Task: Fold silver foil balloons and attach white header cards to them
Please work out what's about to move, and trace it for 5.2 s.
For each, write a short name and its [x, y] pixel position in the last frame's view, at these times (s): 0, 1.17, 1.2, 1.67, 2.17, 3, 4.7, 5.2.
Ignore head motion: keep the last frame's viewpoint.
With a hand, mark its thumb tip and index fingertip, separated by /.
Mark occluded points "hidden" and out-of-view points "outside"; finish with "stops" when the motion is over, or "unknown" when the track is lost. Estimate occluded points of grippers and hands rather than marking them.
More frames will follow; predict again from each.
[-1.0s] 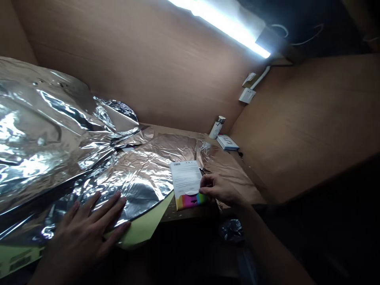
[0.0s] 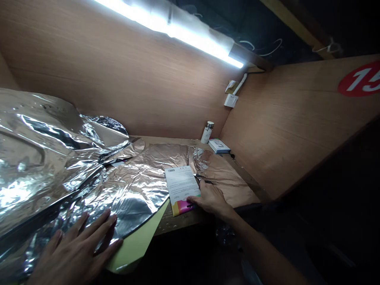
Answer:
white balloon card sleeve with rainbow stripe: [183, 189] [220, 144] stops
silver foil number balloon: [166, 160] [166, 160] [166, 160] [166, 160] [167, 155] [173, 157] [180, 166] [157, 165]
left hand: [113, 237]/[116, 217] [234, 231]/[241, 211] [238, 231]/[242, 207] [235, 211]/[240, 209] [241, 252]/[252, 245] [259, 233]/[251, 233] [217, 157]/[215, 161] [175, 153]/[169, 150]
right hand: [187, 199]/[199, 188] [231, 143]/[230, 144] [231, 144]/[229, 144] [273, 208]/[268, 208] [275, 239]/[272, 239] [281, 226]/[273, 238] [235, 145]/[230, 140] [181, 161]/[182, 157]

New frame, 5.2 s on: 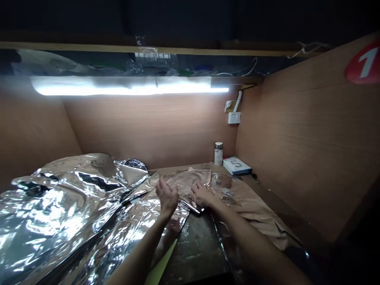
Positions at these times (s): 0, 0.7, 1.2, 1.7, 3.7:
silver foil number balloon: [178, 194] [148, 224] [142, 233] [138, 212] [196, 229]
left hand: [181, 184]/[178, 181] [123, 203]/[110, 181] outside/[113, 274] [79, 258]/[90, 232] outside/[187, 266]
right hand: [191, 191]/[193, 186] [167, 202]/[167, 206] [173, 212]/[178, 211] [124, 164]/[125, 161] [210, 220]/[216, 193]

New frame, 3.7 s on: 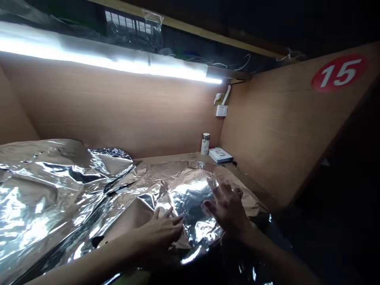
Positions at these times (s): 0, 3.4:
silver foil number balloon: [187, 210] [215, 200]
left hand: [178, 257]/[186, 239] [208, 194]/[207, 189]
right hand: [205, 199]/[209, 176] [225, 194]/[229, 198]

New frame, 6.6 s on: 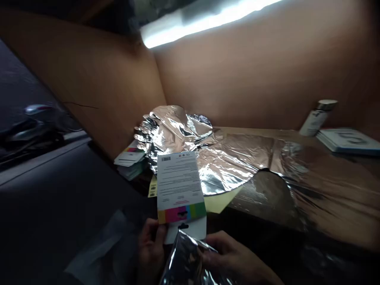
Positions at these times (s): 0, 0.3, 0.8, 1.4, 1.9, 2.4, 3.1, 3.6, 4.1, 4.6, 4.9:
silver foil number balloon: [190, 261] [232, 281] [247, 283] [240, 269] [239, 219] hidden hidden hidden hidden hidden hidden
white balloon card sleeve with rainbow stripe: [180, 192] [215, 208] [222, 208] [209, 207] [229, 183] [256, 179] [256, 196] [255, 189] [252, 186] [252, 191] [251, 186]
left hand: [165, 221]/[161, 229] [207, 232]/[202, 240] [212, 240]/[207, 250] [199, 217]/[221, 206] [213, 177]/[244, 176] [245, 175]/[263, 177] [266, 183]/[264, 175] [248, 202]/[243, 211] [247, 196]/[243, 206] [245, 222]/[256, 208] [250, 212]/[252, 211]
right hand: [207, 257]/[200, 250] [239, 265]/[237, 273] [252, 255]/[253, 270] [238, 233]/[234, 240] [254, 238]/[240, 218] [240, 220]/[248, 198] [271, 227]/[261, 212] [268, 207]/[270, 208] [265, 199]/[265, 201] [265, 227]/[255, 205] [261, 220]/[256, 200]

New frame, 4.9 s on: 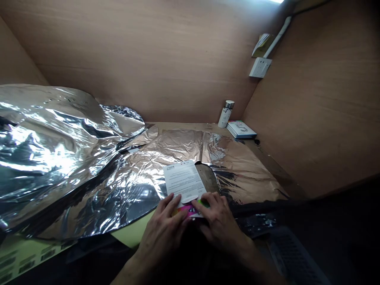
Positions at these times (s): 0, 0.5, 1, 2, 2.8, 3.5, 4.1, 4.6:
white balloon card sleeve with rainbow stripe: [185, 189] [185, 187] [187, 182] [179, 178] [179, 178] [184, 173] [184, 179] [208, 201]
left hand: [186, 219]/[189, 214] [181, 202]/[181, 206] [186, 203]/[193, 195] [140, 196]/[146, 182] [139, 196]/[145, 182] [141, 196]/[146, 180] [178, 202]/[186, 183] unknown
right hand: [197, 220]/[190, 202] [196, 199]/[196, 193] [202, 216]/[195, 198] [157, 214]/[148, 219] [154, 208]/[156, 211] [193, 180]/[192, 182] [201, 177]/[202, 182] [244, 192]/[237, 192]

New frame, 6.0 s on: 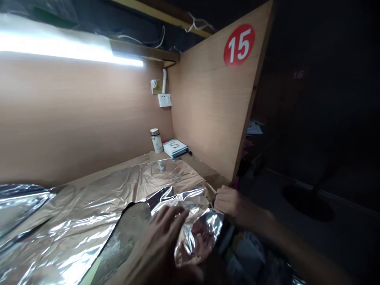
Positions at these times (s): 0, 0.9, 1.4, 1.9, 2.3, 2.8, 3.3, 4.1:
silver foil number balloon: [122, 192] [121, 191] [141, 184] [138, 192] [141, 189] [137, 192] [107, 194] [86, 233]
left hand: [196, 247]/[192, 211] [206, 246]/[194, 238] unknown
right hand: [213, 209]/[221, 217] [209, 236]/[202, 234] [216, 243]/[210, 246] unknown

